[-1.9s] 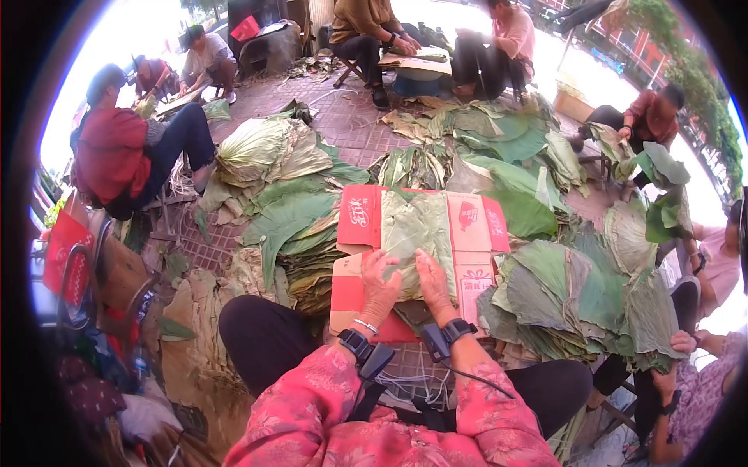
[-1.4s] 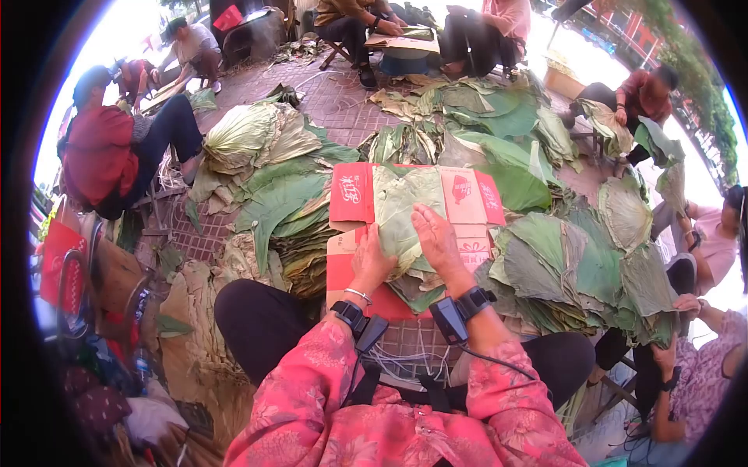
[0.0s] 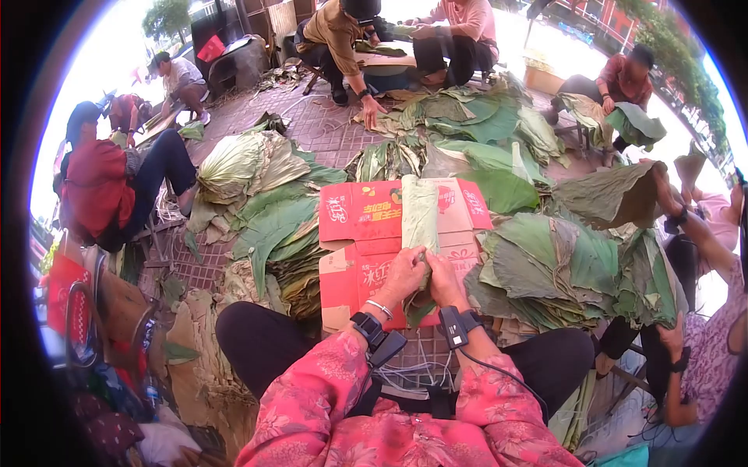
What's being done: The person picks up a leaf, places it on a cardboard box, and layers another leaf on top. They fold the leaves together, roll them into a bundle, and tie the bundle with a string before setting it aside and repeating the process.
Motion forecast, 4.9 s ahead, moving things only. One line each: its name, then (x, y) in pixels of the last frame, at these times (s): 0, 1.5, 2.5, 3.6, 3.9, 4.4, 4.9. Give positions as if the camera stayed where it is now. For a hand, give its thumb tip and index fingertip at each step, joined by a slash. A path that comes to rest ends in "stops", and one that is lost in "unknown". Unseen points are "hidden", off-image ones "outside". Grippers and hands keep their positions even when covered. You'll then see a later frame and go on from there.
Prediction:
rolled lotus leaf bundle: (420, 233) (421, 236) (345, 231) (384, 265) (381, 261) (400, 274) (393, 249)
white tying string: hidden hidden hidden (434, 334) (433, 282) (410, 282) (385, 259)
left hand: (421, 264)/(422, 250) (427, 272)/(422, 249) (356, 242)/(352, 226) (374, 279)/(394, 271) (379, 281)/(390, 271) (407, 294)/(408, 280) (392, 274)/(370, 250)
right hand: (429, 252)/(419, 254) (434, 255)/(442, 254) (440, 365)/(442, 359) (424, 309)/(422, 311) (453, 286)/(449, 280) (418, 290)/(415, 287) (392, 269)/(392, 271)

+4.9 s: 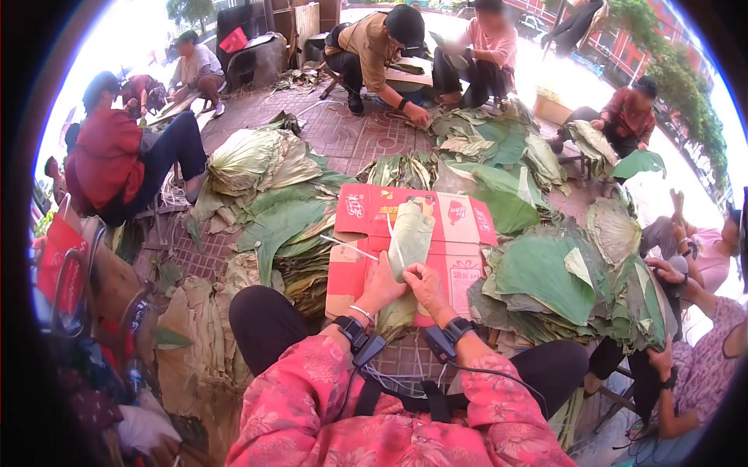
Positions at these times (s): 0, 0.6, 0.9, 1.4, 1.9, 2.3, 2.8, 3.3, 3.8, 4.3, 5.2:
rolled lotus leaf bundle: (407, 255) (403, 253) (402, 254) (401, 258) (402, 261) (401, 257) (402, 262) (402, 257) (408, 260) (410, 266) (421, 268)
white tying string: (399, 264) (405, 267) (397, 263) (418, 284) (416, 279) (414, 285) (406, 277) (406, 280) (408, 278) (408, 271) (423, 280)
left hand: (403, 278)/(384, 253) (411, 275)/(409, 265) (412, 277)/(411, 265) (407, 278)/(410, 274) (409, 287)/(414, 285) (410, 289)/(416, 289) (408, 271)/(412, 272) (409, 275)/(411, 270) (410, 271)/(407, 269) (406, 274)/(403, 276) (426, 286)/(419, 283)
right hand: (404, 274)/(404, 276) (416, 268)/(414, 266) (406, 274)/(404, 271) (417, 273)/(411, 261) (427, 277)/(416, 271) (408, 263)/(408, 263) (420, 285)/(420, 288) (414, 271)/(412, 271) (416, 276)/(409, 269) (422, 268)/(423, 266) (431, 282)/(438, 283)

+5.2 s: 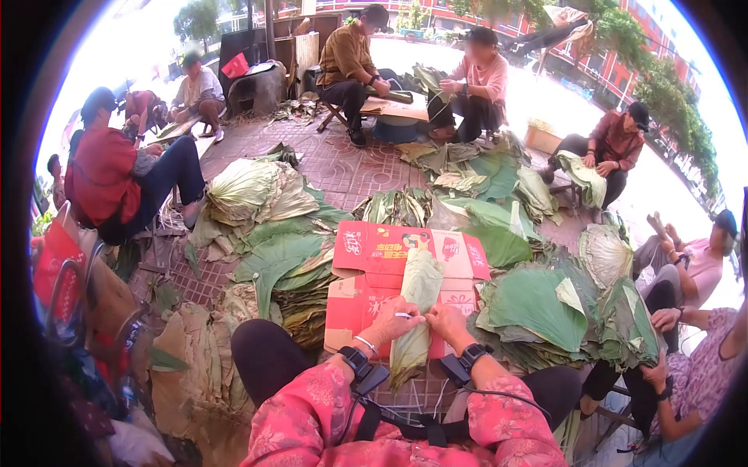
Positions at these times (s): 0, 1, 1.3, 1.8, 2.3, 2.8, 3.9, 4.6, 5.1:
rolled lotus leaf bundle: (416, 304) (418, 306) (418, 309) (418, 306) (418, 310) (414, 312) (605, 350) (544, 464) hidden
white tying string: (418, 315) (417, 313) (411, 313) (416, 314) (412, 318) (404, 319) (595, 390) hidden hidden
left hand: (422, 321)/(415, 319) (417, 318)/(419, 315) (416, 321)/(418, 319) (414, 314)/(417, 312) (414, 320)/(411, 317) (395, 316)/(389, 316) (454, 335)/(458, 320) (430, 322)/(432, 314) (413, 306)/(415, 294)
right hand: (426, 317)/(432, 318) (422, 321)/(425, 318) (418, 329)/(421, 327) (418, 321)/(418, 320) (418, 321)/(419, 321) (434, 316)/(435, 312) (608, 371)/(608, 356) (568, 428)/(570, 426) (587, 387)/(612, 382)

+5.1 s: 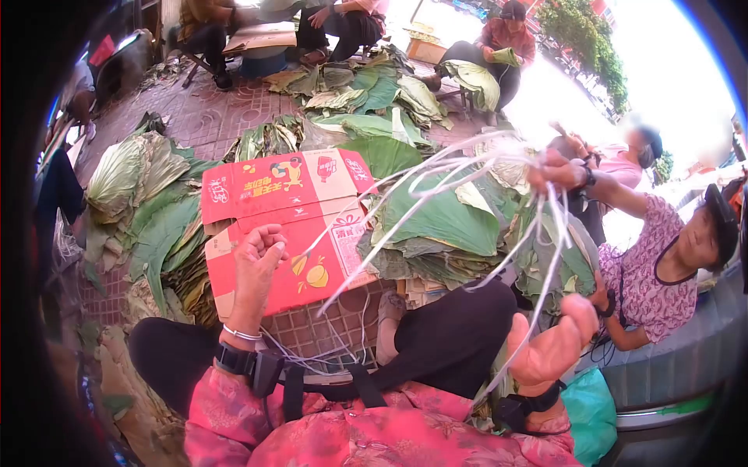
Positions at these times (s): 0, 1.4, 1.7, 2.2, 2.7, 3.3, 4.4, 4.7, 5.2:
bunch of white strings: (497, 175) (374, 326) (324, 338) stops
green lotus leaf: (442, 214) (438, 200) (418, 160) (290, 212) (290, 225) (356, 194) stops
gray-brown lotus leaf: hidden hidden (406, 208) (406, 208) (406, 208) (444, 185) (262, 201) (286, 203) (286, 229)
left hand: (283, 244)/(283, 230) (377, 355)/(374, 348) (346, 325)/(340, 313) (258, 250)/(257, 251) (236, 258)/(211, 243) (334, 246)/(332, 238) (244, 203)/(254, 191) (243, 232)/(221, 218) (243, 257)/(235, 237)
right hand: (524, 307)/(558, 299) (486, 227)/(483, 221) (439, 165)/(438, 162) (297, 285)/(292, 275) (338, 253)/(331, 231) (473, 197)/(471, 197) (336, 199)/(336, 200) (340, 233)/(346, 230) (344, 243)/(353, 247)

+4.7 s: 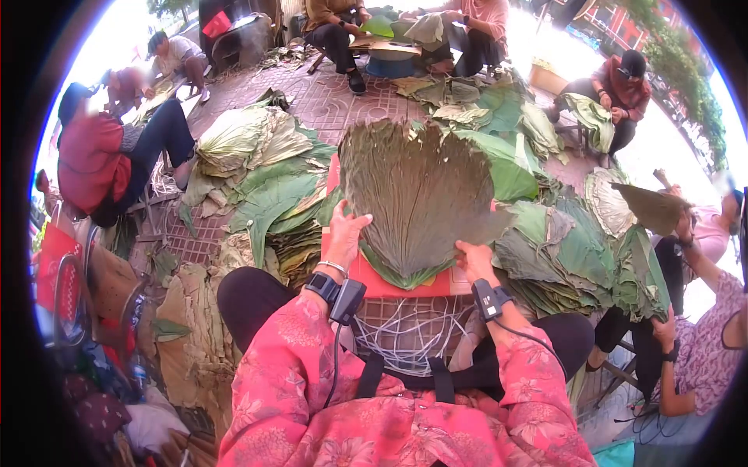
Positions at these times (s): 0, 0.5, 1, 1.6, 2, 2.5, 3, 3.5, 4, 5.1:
gray-brown lotus leaf: (418, 201) (409, 224) (412, 223) (412, 223) (412, 223) (412, 223) (412, 223) hidden hidden hidden
gray lotus leaf with tan patches: (650, 208) (650, 208) (650, 208) (553, 216) (550, 220) (556, 234) (557, 172) (406, 213) stops
left hand: (368, 216)/(348, 199) (361, 239)/(358, 219) (380, 248)/(379, 229) (391, 261)/(390, 247) (390, 262)/(390, 248) (392, 261)/(390, 248) (408, 245)/(403, 232) (402, 246)/(386, 222) (401, 240)/(391, 234) (410, 250)/(402, 243)
right hand: (457, 241)/(463, 240) (458, 250)/(465, 257) (460, 250)/(469, 250) (542, 244)/(545, 245) (540, 245)/(546, 244) (542, 265)/(554, 263) (560, 200)/(559, 195) (407, 264)/(407, 248) (406, 270)/(406, 250) (388, 279)/(392, 251)

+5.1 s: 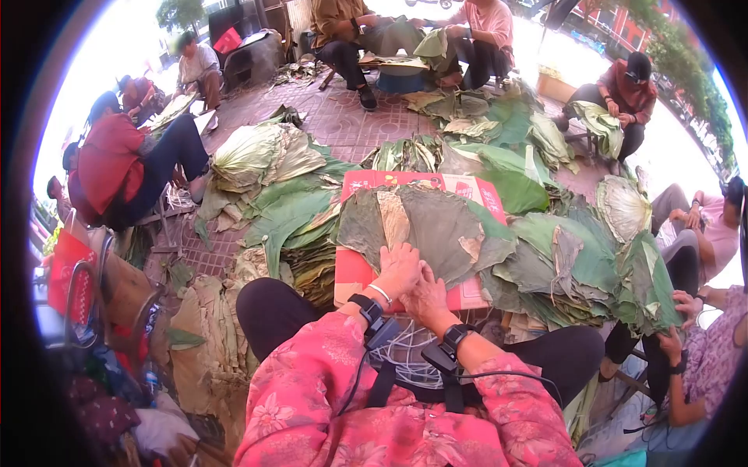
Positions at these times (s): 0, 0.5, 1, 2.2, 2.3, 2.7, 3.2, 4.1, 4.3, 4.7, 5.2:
small brown leaf scrap: (566, 257) (566, 257) (566, 257) (556, 235) (544, 236) (480, 259) hidden hidden hidden hidden hidden
light green lotus leaf: (543, 239) (543, 239) (543, 239) (543, 239) (543, 239) (543, 239) (543, 239) (566, 246) (568, 243) (567, 240) (576, 181)
left hand: (421, 266)/(413, 259) (402, 269)/(375, 240) (403, 269)/(378, 236) (399, 259)/(375, 226) (408, 254)/(385, 218) (457, 271)/(465, 257) (168, 306)/(173, 308) (405, 278)/(407, 264) (403, 276)/(405, 265) (400, 280)/(402, 271) (407, 272)/(411, 268)
right hand: (399, 294)/(403, 267) (416, 276)/(427, 252) (469, 252)/(484, 232) (586, 221)/(580, 224) (578, 219)/(572, 223) (501, 230)/(490, 232) (562, 259)/(561, 257) (574, 282)/(577, 275) (581, 272)/(584, 268) (582, 279)/(578, 275) (623, 170)/(617, 168)

